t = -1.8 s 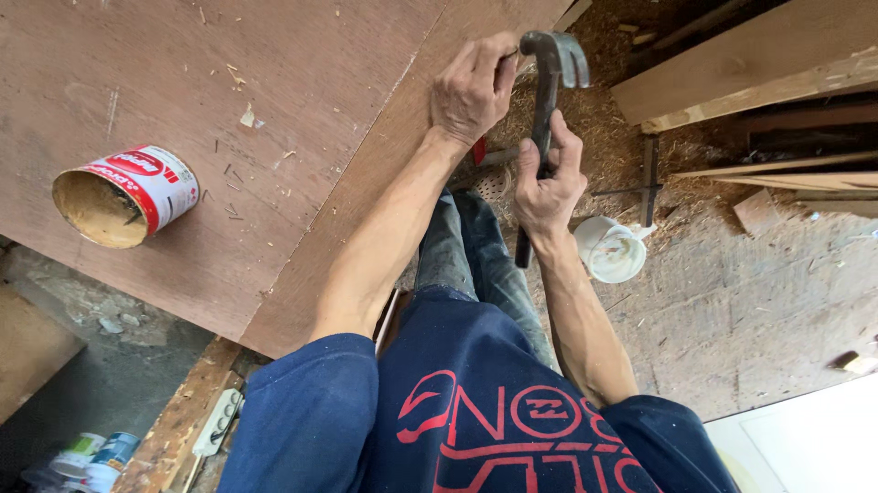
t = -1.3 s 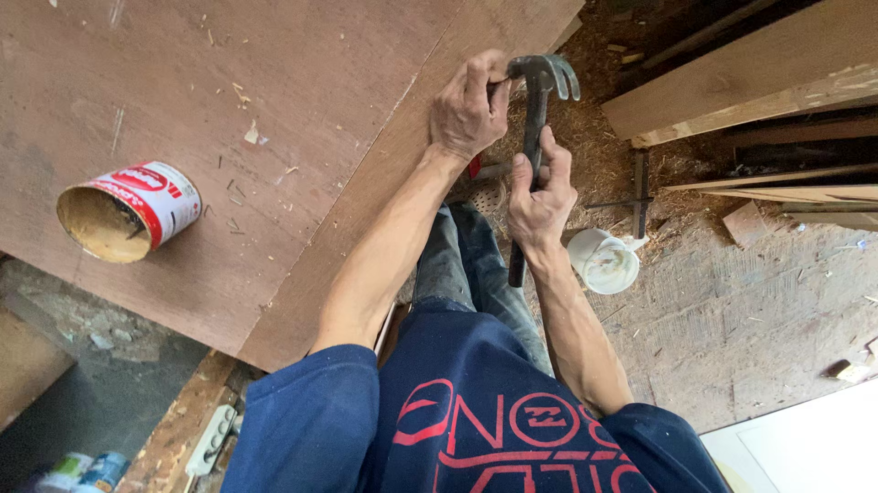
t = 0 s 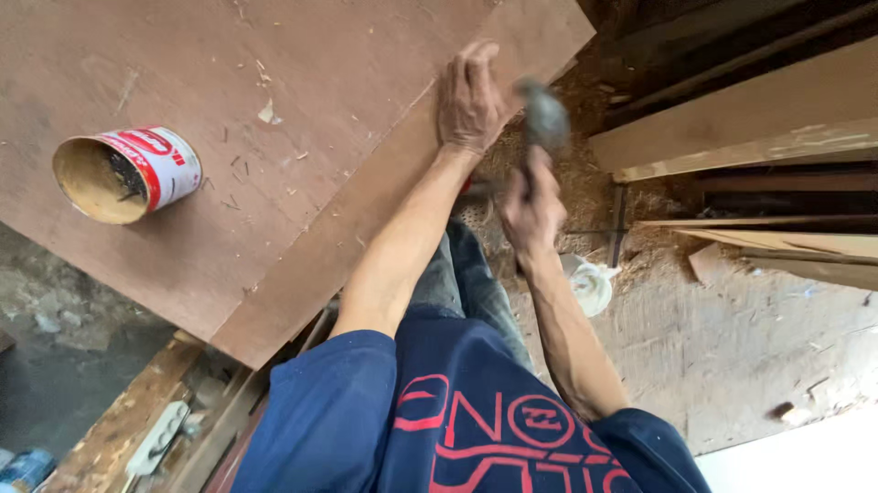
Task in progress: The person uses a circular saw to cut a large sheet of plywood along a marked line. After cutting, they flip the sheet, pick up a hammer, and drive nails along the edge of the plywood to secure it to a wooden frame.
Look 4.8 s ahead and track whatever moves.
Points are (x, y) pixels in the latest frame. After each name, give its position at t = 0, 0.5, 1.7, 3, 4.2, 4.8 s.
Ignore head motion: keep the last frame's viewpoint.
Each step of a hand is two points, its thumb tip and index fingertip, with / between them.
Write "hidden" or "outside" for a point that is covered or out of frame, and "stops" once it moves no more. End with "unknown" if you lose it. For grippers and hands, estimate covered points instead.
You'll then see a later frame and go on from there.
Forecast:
claw hammer with dark handle: (536, 153) (546, 138) (519, 31) outside outside outside
left hand: (485, 85)/(484, 65) (475, 89)/(466, 61) (297, 142)/(257, 185) (366, 81)/(352, 61) (322, 68)/(296, 58) outside
right hand: (521, 182)/(536, 164) (539, 167)/(563, 138) (535, 51)/(525, 20) outside outside outside

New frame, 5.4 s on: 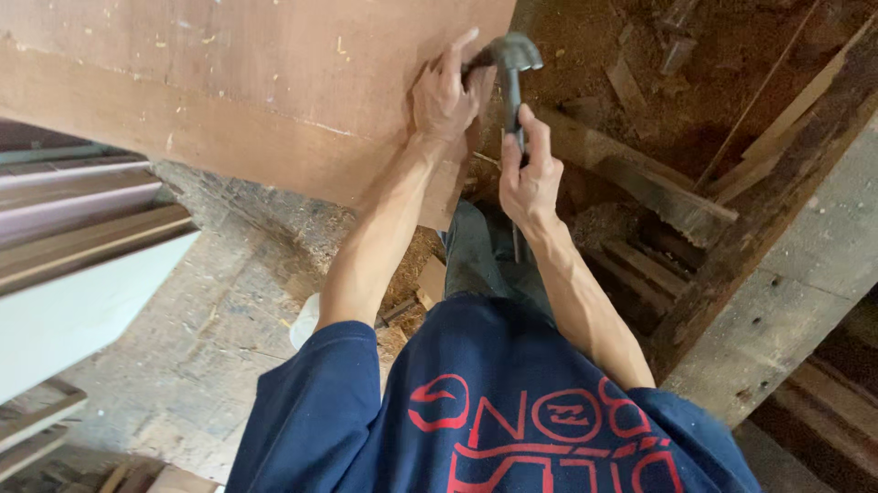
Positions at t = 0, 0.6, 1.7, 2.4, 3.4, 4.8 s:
claw hammer with dark handle: (513, 120) (511, 112) (510, 107) (510, 78) outside outside
left hand: (482, 66)/(470, 37) (484, 107)/(465, 68) (411, 63)/(392, 41) outside outside outside
right hand: (512, 143)/(526, 114) (511, 140)/(526, 114) (506, 129)/(521, 99) (511, 104)/(526, 72) (556, 18)/outside (531, 9)/outside

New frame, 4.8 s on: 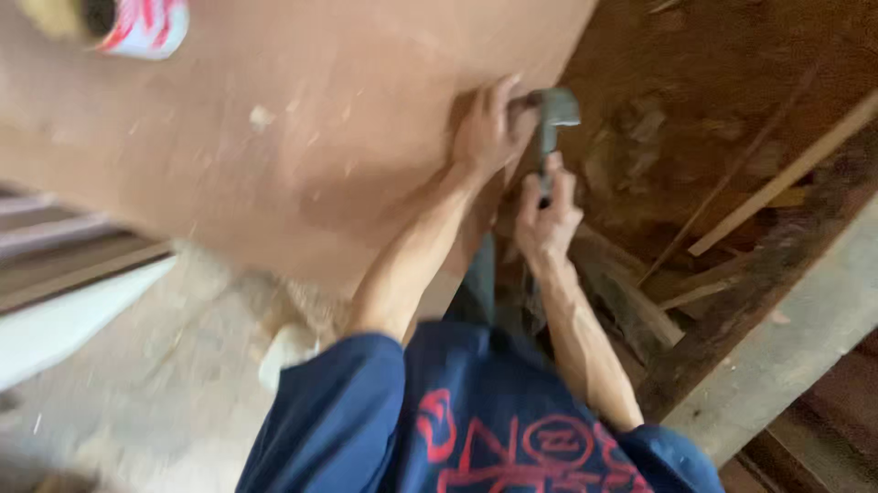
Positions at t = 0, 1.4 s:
claw hammer with dark handle: (546, 157) (592, 190)
left hand: (519, 95)/(516, 58) outside
right hand: (537, 171)/(558, 147) (583, 200)/(606, 186)

